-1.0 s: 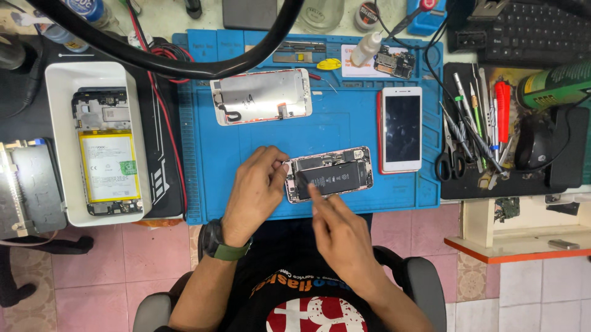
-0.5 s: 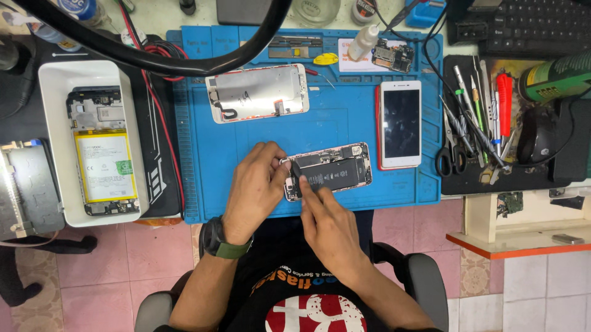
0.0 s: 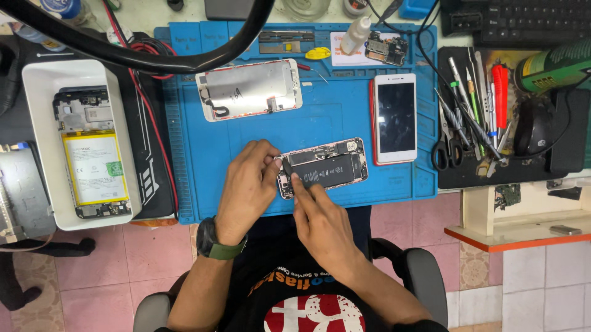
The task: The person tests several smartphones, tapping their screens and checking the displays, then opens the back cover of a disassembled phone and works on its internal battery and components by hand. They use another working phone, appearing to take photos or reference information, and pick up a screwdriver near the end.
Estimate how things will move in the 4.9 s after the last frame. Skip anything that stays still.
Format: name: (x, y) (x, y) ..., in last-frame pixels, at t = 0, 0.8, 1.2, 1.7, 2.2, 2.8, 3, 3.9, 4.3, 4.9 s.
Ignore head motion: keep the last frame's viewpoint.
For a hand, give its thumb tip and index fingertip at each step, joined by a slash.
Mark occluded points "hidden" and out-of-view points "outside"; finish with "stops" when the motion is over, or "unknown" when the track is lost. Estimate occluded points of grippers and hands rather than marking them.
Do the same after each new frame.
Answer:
black and yellow cleaning brush: (292, 176) (307, 173) (292, 174) (297, 174) (301, 174) (298, 170) (295, 179) (296, 179) (395, 195) (462, 193)
left hand: (278, 160)/(276, 156) (285, 163)/(277, 157) (281, 165)/(276, 159) (281, 165)/(276, 161) (281, 165)/(276, 161) (280, 166)/(276, 160) (280, 166)/(275, 161) (276, 165)/(274, 160) (293, 201)/(275, 151) (255, 177)/(257, 145)
right hand: (298, 200)/(294, 174) (313, 195)/(310, 171) (303, 199)/(298, 174) (303, 204)/(299, 178) (304, 202)/(300, 176) (305, 199)/(301, 172) (302, 204)/(297, 178) (301, 200)/(296, 175) (372, 199)/(375, 180) (341, 191)/(321, 133)

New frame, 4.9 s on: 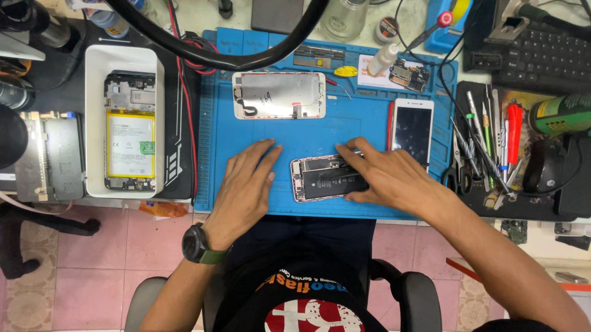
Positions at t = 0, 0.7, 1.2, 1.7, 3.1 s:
opened phone body with black battery: (334, 176) (509, 233) (500, 282) (331, 177) (343, 187)
black and yellow cleaning brush: (470, 221) (548, 231) (459, 199) (361, 163) (394, 170)
left hand: (271, 178)/(277, 148) (338, 285)/(347, 239) (308, 287)/(331, 257) (300, 187)/(280, 156) (453, 273)/(455, 185)
right hand: (351, 203)/(339, 146) (491, 282)/(496, 213) (406, 275)/(428, 219) (330, 195)/(353, 145) (492, 219)/outside

